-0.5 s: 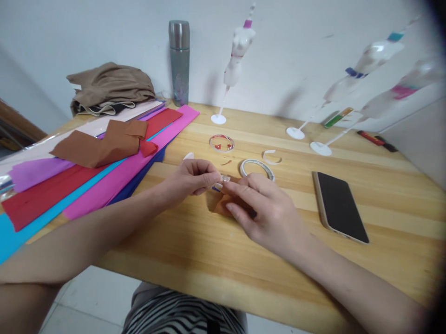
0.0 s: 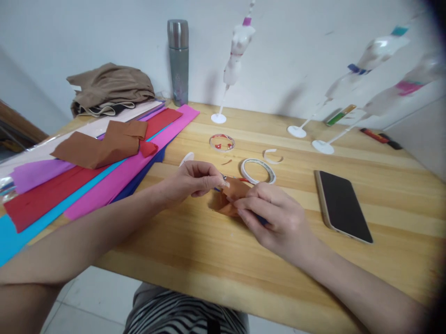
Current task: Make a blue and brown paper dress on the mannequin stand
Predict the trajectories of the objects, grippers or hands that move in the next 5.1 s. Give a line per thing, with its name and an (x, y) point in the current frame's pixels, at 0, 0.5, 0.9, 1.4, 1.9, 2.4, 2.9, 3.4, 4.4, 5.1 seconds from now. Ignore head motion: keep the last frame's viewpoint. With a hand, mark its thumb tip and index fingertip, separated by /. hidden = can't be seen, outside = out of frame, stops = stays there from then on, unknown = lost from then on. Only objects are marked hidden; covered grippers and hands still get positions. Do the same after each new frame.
small piece of tape: (226, 185) (234, 202) (230, 202) (229, 198) (230, 200) (230, 199) (229, 199) (229, 198) (229, 199) hidden
left hand: (229, 182)/(221, 189) (234, 204)/(226, 208) (229, 202)/(221, 206) (231, 198)/(224, 202) (230, 200)/(223, 205) (229, 198)/(222, 203) (230, 199)/(221, 203) (228, 199)/(221, 203) (230, 200)/(218, 203) (230, 200)/(217, 203)

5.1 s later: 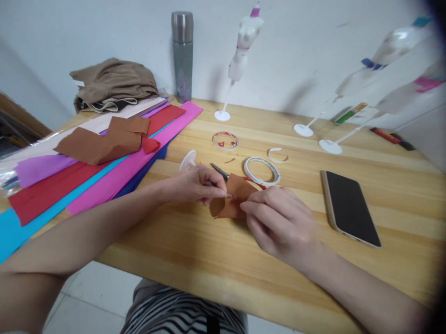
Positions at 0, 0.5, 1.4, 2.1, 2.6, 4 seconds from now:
mannequin stand with blue and brown paper dress: (236, 197) (235, 194) (229, 201) (228, 201) stops
left hand: (233, 199)/(219, 202) (231, 198)/(220, 202) (226, 198)/(219, 202) (227, 198)/(219, 202) (226, 199)/(219, 201) (223, 195)/(219, 203)
right hand: (248, 207)/(239, 211) (244, 206)/(236, 207) (236, 194)/(236, 202) (235, 196)/(235, 203) (236, 194)/(235, 199) (233, 189)/(230, 190)

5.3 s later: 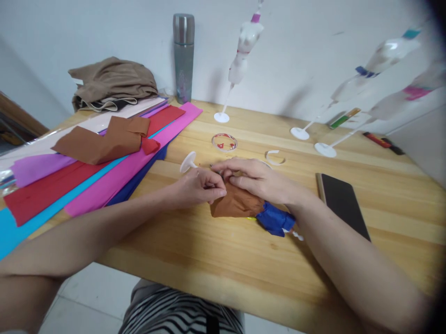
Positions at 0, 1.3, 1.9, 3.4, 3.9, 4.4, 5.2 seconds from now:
left hand: (221, 194)/(216, 202) (221, 193)/(214, 200) (218, 194)/(209, 201) (208, 187)/(209, 194) (229, 197)/(220, 200) (226, 196)/(221, 197) (220, 191)/(217, 197)
right hand: (229, 179)/(210, 174) (239, 196)/(206, 168) (238, 195)/(206, 167) (235, 194)/(208, 172) (232, 193)/(208, 171) (231, 192)/(209, 170) (224, 187)/(217, 182)

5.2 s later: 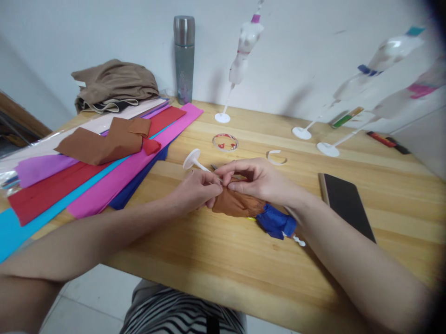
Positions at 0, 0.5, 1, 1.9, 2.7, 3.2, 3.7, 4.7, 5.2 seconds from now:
mannequin stand with blue and brown paper dress: (239, 201) (238, 203) (238, 202) (240, 202) (240, 203) (239, 202) (237, 205) (234, 197) (228, 202)
scissors with red and yellow handles: (221, 175) (221, 175) (221, 175) (221, 175) (221, 175) (221, 175) (221, 175) (221, 175) (240, 189)
left hand: (220, 191)/(218, 197) (221, 189)/(222, 192) (222, 189)/(217, 198) (226, 196)/(219, 199) (220, 191)/(213, 204) (212, 179)/(219, 184) unknown
right hand: (225, 187)/(217, 182) (228, 190)/(211, 171) (231, 195)/(208, 175) (232, 194)/(212, 176) (228, 192)/(211, 176) (231, 192)/(213, 176) (227, 190)/(211, 186) (286, 151)/(281, 135) (246, 195)/(234, 188)

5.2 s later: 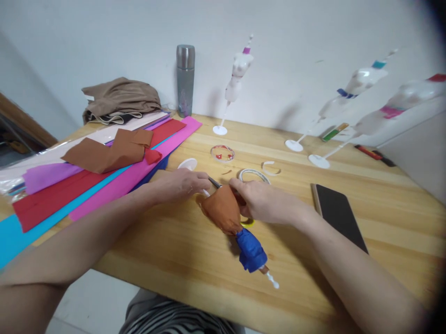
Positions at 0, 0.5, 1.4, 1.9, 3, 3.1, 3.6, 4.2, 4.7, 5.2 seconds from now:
mannequin stand with blue and brown paper dress: (226, 211) (225, 206) (226, 205) (227, 194) (213, 139) (214, 139) (215, 143) stops
scissors with red and yellow handles: (236, 198) (232, 177) (232, 178) (251, 157) (253, 159) (254, 159) (248, 161) stops
left hand: (195, 187)/(202, 194) (196, 181)/(197, 192) (201, 184)/(209, 191) (204, 178)/(201, 185) (214, 166)/(208, 174) (214, 166)/(209, 175) (217, 169)/(210, 182) (220, 170)/(208, 179) stops
right hand: (242, 204)/(231, 197) (246, 188)/(229, 172) (243, 192)/(224, 177) (255, 170)/(246, 152) (259, 163)/(254, 152) (259, 163)/(251, 154) (255, 161)/(242, 151) (255, 157)/(242, 152) (255, 157)/(243, 153) (259, 160)/(239, 153)

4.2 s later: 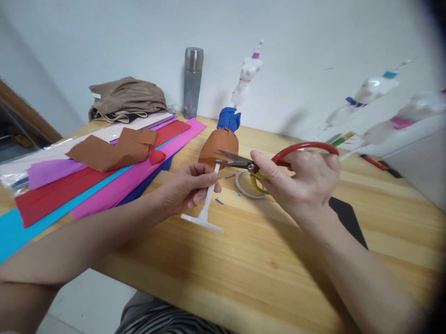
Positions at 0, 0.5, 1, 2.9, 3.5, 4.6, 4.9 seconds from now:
mannequin stand with blue and brown paper dress: (220, 146) (219, 146) (219, 147) (199, 128) (221, 156) (218, 152) (222, 157)
scissors with red and yellow handles: (253, 167) (252, 167) (252, 168) (228, 195) (235, 208) stops
left hand: (226, 174)/(213, 183) (227, 174)/(212, 184) (228, 175)/(211, 184) (212, 162)/(201, 162) (233, 192)/(215, 198) (230, 186)/(215, 188) (229, 192)/(216, 193)
right hand: (261, 162)/(248, 157) (261, 162)/(249, 157) (266, 166)/(246, 157) (232, 197)/(227, 193) (239, 186)/(237, 187) (238, 178)/(228, 186) (236, 182)/(245, 196)

